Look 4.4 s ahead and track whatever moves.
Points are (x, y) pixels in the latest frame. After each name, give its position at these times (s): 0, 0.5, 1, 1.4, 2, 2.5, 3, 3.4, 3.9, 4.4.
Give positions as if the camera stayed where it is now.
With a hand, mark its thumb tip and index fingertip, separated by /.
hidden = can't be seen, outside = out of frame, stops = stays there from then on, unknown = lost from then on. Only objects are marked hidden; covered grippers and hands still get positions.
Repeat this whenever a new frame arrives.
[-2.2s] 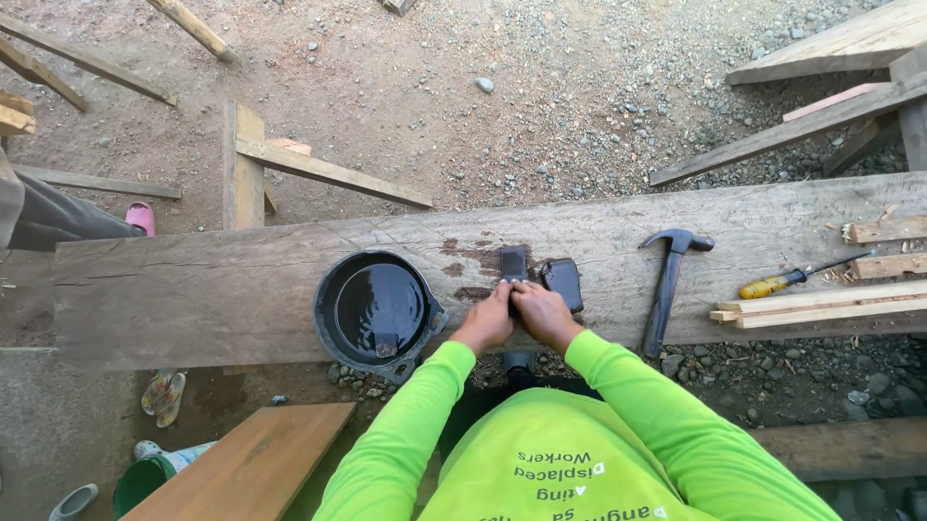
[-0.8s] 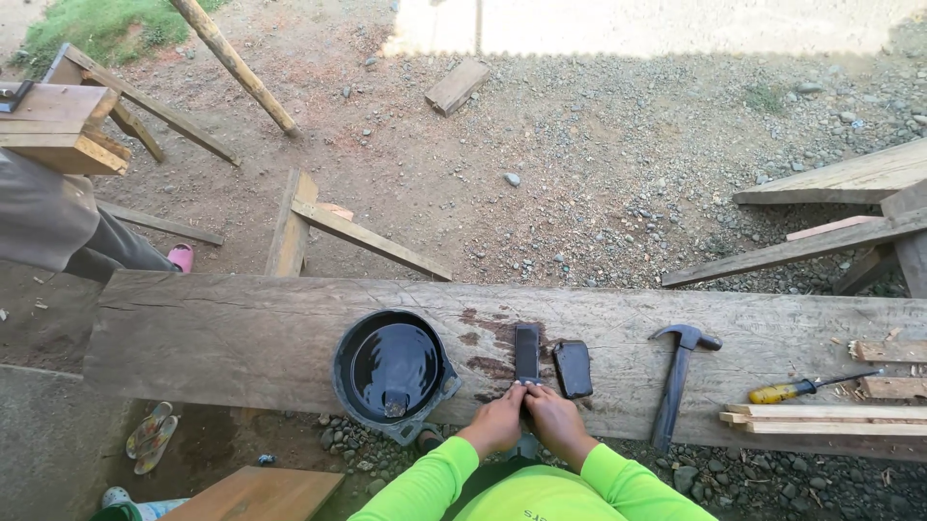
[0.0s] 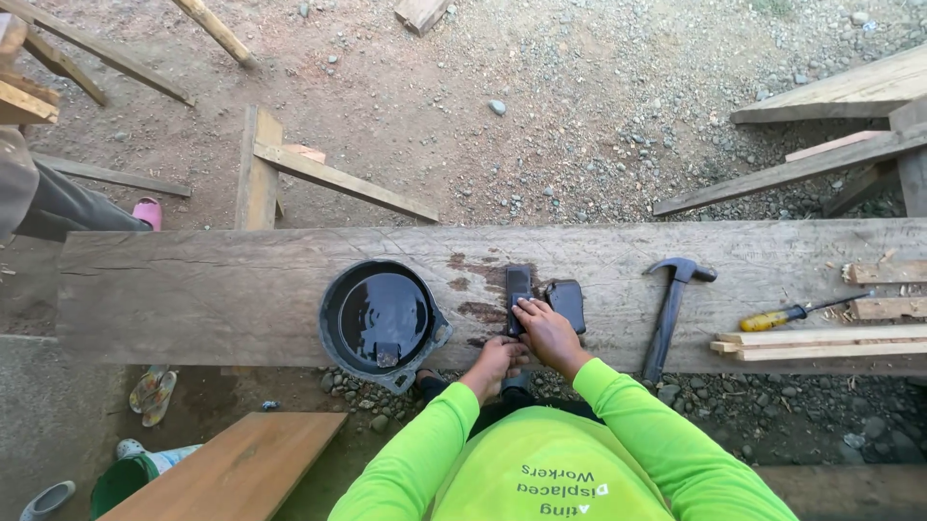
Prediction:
dark metal plane blade: (513, 344) (520, 326) (519, 309) (520, 300) (516, 303) (522, 304) stops
left hand: (523, 344)/(524, 341) (524, 326)/(527, 323) (512, 320)/(506, 299) (510, 318)/(515, 288) (507, 319)/(512, 290) (514, 315)/(516, 293) (515, 321)/(516, 296) (517, 327)/(516, 295) (515, 322)/(516, 297) (519, 301)/(508, 300)
right hand: (526, 336)/(516, 304) (527, 308)/(516, 276) (530, 317)/(520, 287) (527, 313)/(519, 290) (525, 318)/(515, 292) (534, 322)/(523, 295) (534, 327)/(523, 298) (532, 326)/(522, 296) (533, 325)/(524, 298) (528, 306)/(534, 290)

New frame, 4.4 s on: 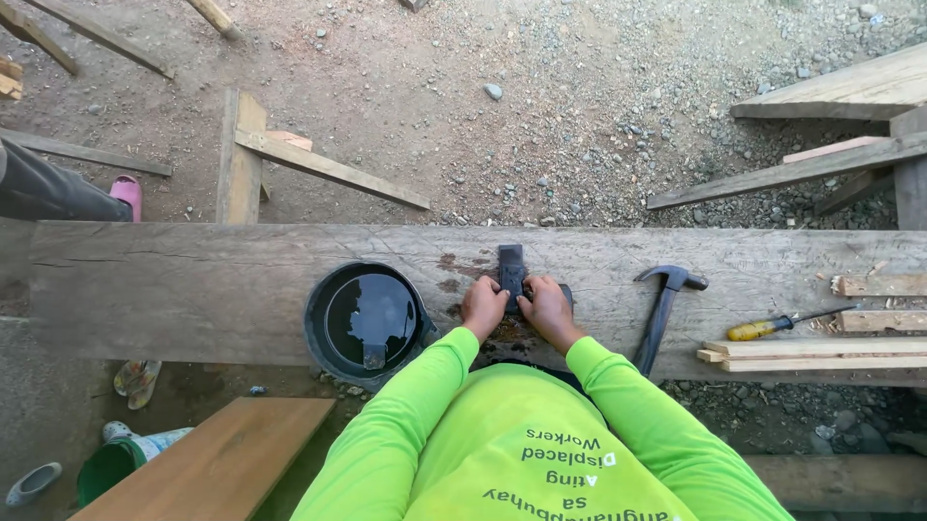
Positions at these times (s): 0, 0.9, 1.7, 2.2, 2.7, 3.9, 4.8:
left hand: (509, 292)/(498, 291) (508, 292)/(501, 274) (509, 293)/(507, 267) (510, 283)/(508, 258) (509, 310)/(509, 283) (508, 287)/(507, 260) (510, 292)/(511, 263)
right hand: (518, 299)/(525, 282) (516, 311)/(519, 275) (520, 306)/(514, 275) (521, 297)/(515, 266) (522, 321)/(513, 289) (519, 300)/(512, 269) (520, 305)/(515, 276)

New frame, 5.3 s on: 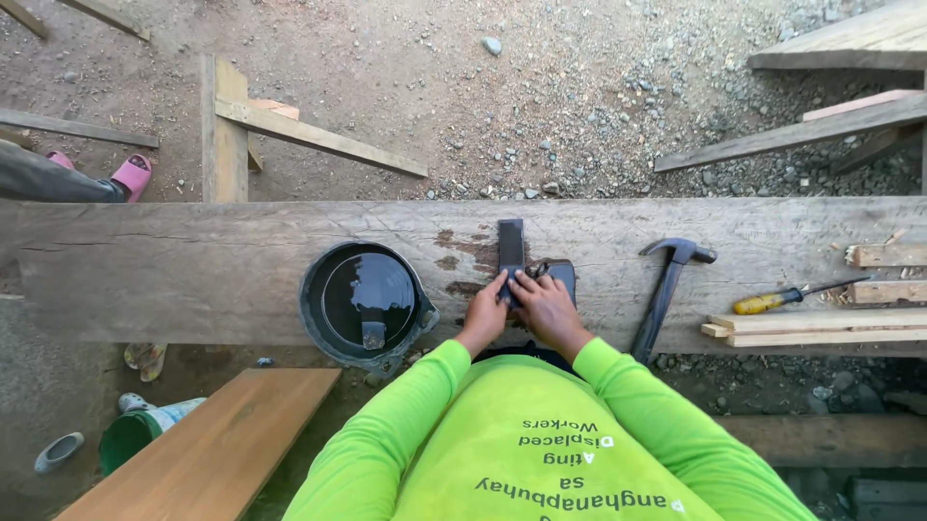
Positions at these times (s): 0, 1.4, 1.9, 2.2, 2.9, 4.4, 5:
dark metal plane blade: (511, 287) (512, 276) (511, 274) (512, 277) (513, 267) (513, 279) (514, 294)

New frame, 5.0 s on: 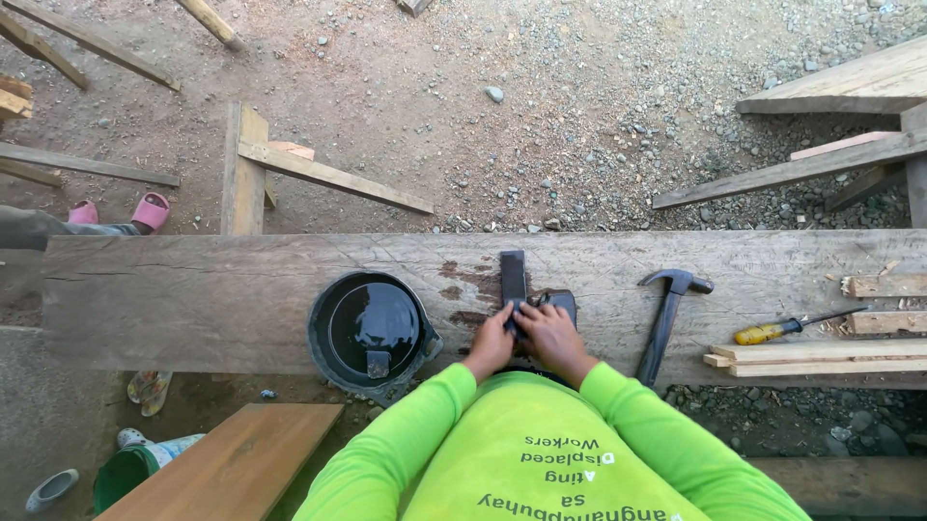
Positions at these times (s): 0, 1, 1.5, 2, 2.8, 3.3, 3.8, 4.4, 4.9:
dark metal plane blade: (514, 318) (514, 319) (514, 316) (514, 316) (513, 301) (512, 290) (547, 287) (595, 341) (576, 354)
left hand: (512, 328)/(512, 300) (511, 327)/(510, 300) (510, 327)/(510, 299) (510, 327)/(511, 299) (511, 313)/(513, 287) (510, 303)/(510, 275) (550, 322)/(546, 304) (574, 373)/(569, 343) (589, 362)/(574, 335)
right hand: (524, 341)/(515, 310) (523, 339)/(514, 310) (522, 337)/(513, 307) (524, 338)/(514, 308) (523, 324)/(514, 296) (520, 315)/(513, 287) (552, 297)/(528, 282) (603, 338)/(564, 323) (578, 360)/(549, 343)

